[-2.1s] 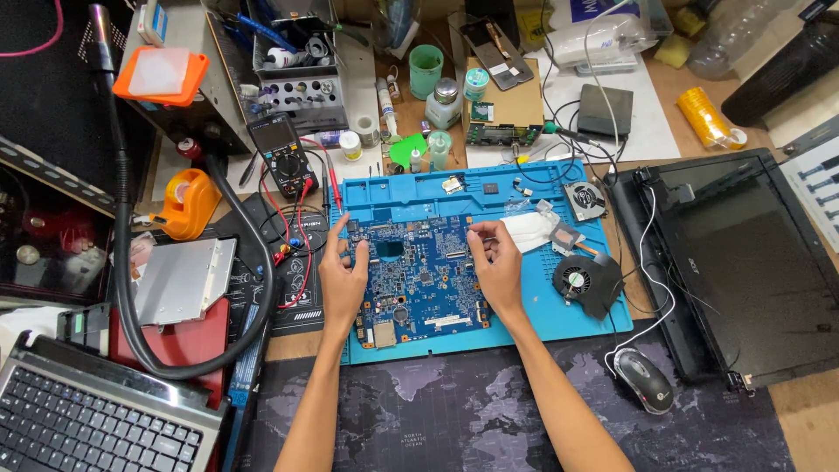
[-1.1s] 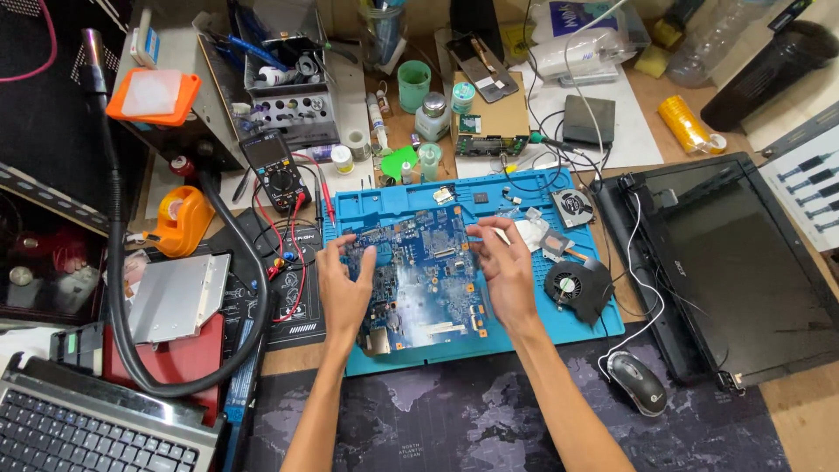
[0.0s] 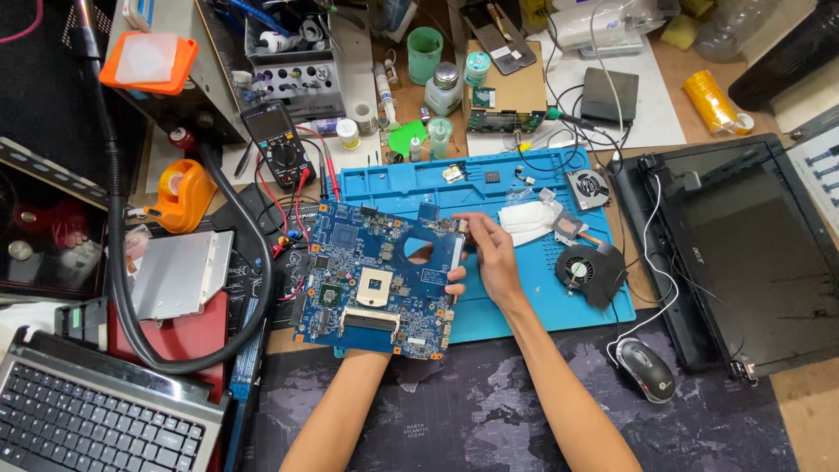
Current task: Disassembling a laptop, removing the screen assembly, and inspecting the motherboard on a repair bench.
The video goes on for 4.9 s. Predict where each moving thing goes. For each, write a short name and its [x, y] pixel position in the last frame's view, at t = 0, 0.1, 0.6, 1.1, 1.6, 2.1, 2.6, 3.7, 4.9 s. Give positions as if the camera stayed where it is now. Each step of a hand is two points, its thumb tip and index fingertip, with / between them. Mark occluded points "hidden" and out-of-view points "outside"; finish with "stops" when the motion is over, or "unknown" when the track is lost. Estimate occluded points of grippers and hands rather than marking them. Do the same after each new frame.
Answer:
blue laptop motherboard: [380, 279] [381, 279] [371, 277] [333, 271] [420, 247] [406, 292] [415, 258] stops
left hand: [393, 234]/[433, 240] [395, 238]/[439, 244] [404, 236]/[442, 244] [358, 227]/[385, 231] [378, 218]/[367, 229] [368, 262]/[358, 257] [366, 230]/[359, 221] [353, 243]/[352, 224] [354, 244]/[352, 222]
right hand: [473, 218]/[453, 214] [471, 221]/[453, 219] [469, 219]/[457, 211] [433, 269]/[421, 250] [481, 243]/[466, 233] [472, 280]/[468, 270] [478, 239]/[474, 231] [476, 252]/[471, 239] [475, 253]/[470, 239]

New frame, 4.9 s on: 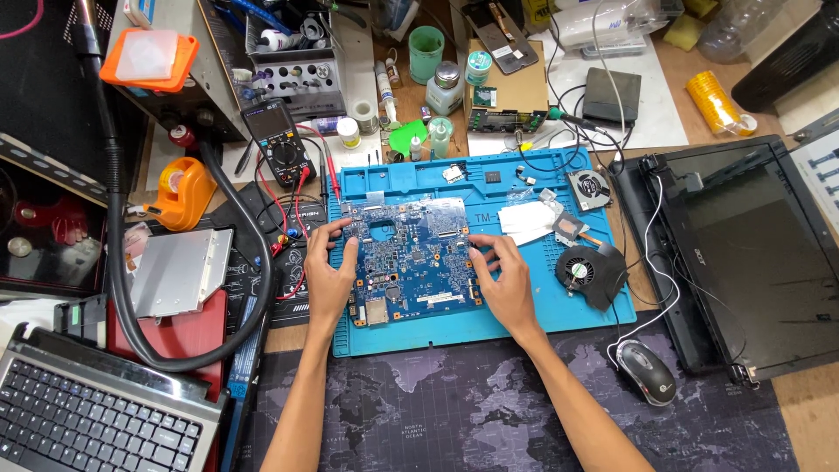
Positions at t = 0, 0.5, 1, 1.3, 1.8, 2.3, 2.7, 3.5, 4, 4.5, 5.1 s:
small flux bottle with white nozzle: [416, 148] [416, 148] [416, 148] [416, 148] [416, 148] [416, 148] [416, 148] [416, 148] [416, 148] [413, 145] [498, 218]
left hand: [353, 242]/[351, 221] [347, 238]/[346, 217] [336, 221]/[340, 208] stops
right hand: [474, 252]/[470, 238] [474, 252]/[469, 238] [472, 253]/[468, 239] [472, 253]/[468, 239] [471, 252]/[467, 239] [471, 253]/[467, 239] [471, 252]/[466, 239] [464, 205]/[464, 192] [421, 161]/[422, 139] [407, 144]/[418, 138] [494, 219]/[489, 210]

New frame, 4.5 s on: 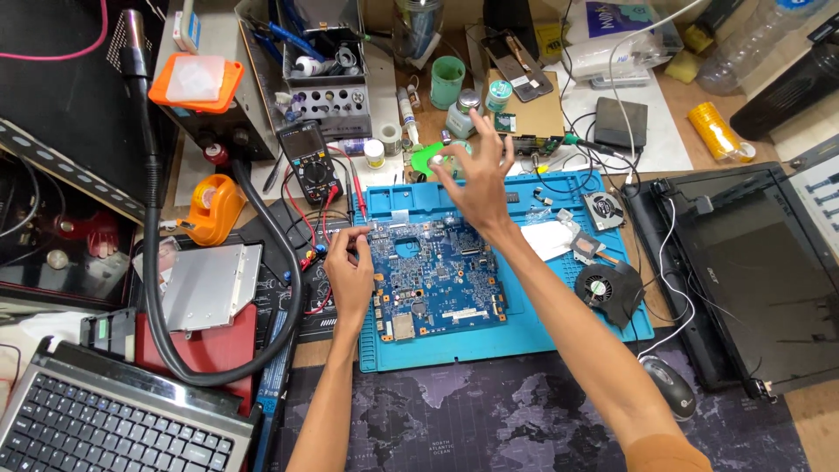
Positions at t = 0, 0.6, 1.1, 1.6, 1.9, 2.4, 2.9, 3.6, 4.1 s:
small flux bottle with white nozzle: [439, 165] [522, 236] [505, 244] [509, 238] [517, 241] [523, 237] [520, 234] [469, 230] [453, 228]
right hand: [433, 165]/[444, 159] [518, 237]/[512, 228] [498, 247]/[493, 256] [502, 234]/[491, 232] [508, 241]/[519, 229] [518, 238]/[524, 225] [516, 240]/[516, 222] [462, 236]/[460, 222] [448, 232]/[447, 225]

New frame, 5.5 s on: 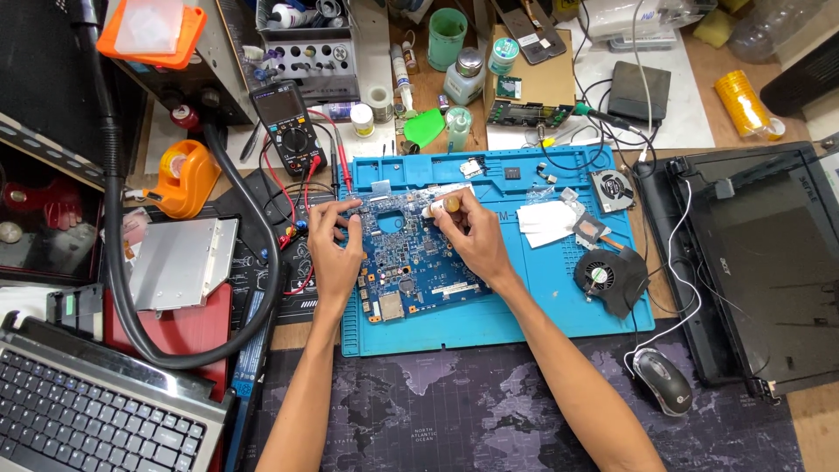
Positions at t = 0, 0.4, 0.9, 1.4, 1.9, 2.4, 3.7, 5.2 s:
small flux bottle with white nozzle: [443, 207] [443, 206] [444, 206] [444, 207] [445, 209] [443, 209] [437, 214] [508, 173]
right hand: [439, 212]/[438, 206] [439, 212]/[438, 207] [439, 211]/[437, 207] [440, 213]/[439, 208] [441, 214]/[441, 210] [437, 216]/[438, 212] [430, 223]/[431, 214] [499, 186]/[500, 173]

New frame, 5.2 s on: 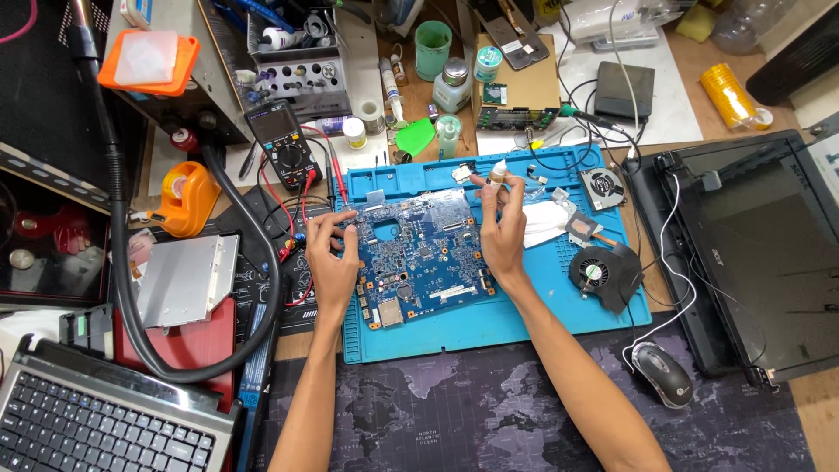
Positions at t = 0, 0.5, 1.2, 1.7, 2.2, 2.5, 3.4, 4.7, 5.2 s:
blue laptop motherboard: [421, 258] [421, 258] [423, 264] [428, 273] stops
small flux bottle with white nozzle: [496, 177] [497, 178] [510, 180] [508, 200] [502, 201] [503, 201] [491, 215] [434, 205] [448, 214]
left hand: [349, 229]/[356, 215] [350, 228]/[357, 214] [348, 233]/[361, 220] [350, 238]/[368, 237] [351, 236]/[369, 234] [349, 234]/[369, 232] [351, 232]/[367, 229] [448, 212]/[454, 189] [462, 219]/[469, 202]
right hand: [487, 189]/[489, 177] [489, 190]/[493, 179] [505, 192]/[511, 181] [503, 214]/[511, 201] [497, 210]/[506, 199] [496, 211]/[505, 200] [484, 216]/[492, 201] [490, 189]/[488, 175] [485, 193]/[474, 184]

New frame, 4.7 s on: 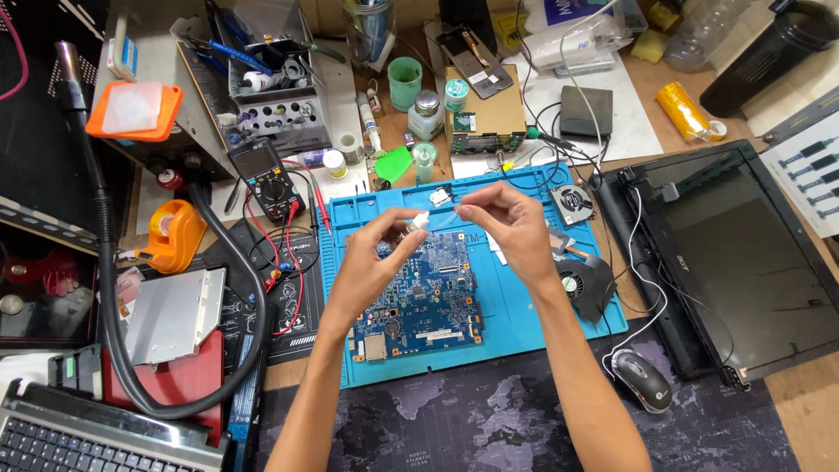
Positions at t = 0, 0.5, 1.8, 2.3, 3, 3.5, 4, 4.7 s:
small flux bottle with white nozzle: [409, 228] [422, 236] [420, 237] [419, 238] [420, 238] [420, 237] [382, 175] [363, 167]
left hand: [422, 234]/[427, 212] [435, 241]/[442, 224] [431, 240]/[441, 225] [432, 241]/[441, 226] [431, 241]/[441, 227] [428, 243]/[436, 222] [344, 203]/[332, 173] [317, 195]/[315, 175]
right hand: [461, 210]/[459, 198] [455, 215]/[445, 206] [458, 221]/[455, 204] [455, 222]/[452, 207] [451, 228]/[448, 210] [440, 231]/[437, 214] [373, 178]/[377, 161] [352, 174]/[351, 139]

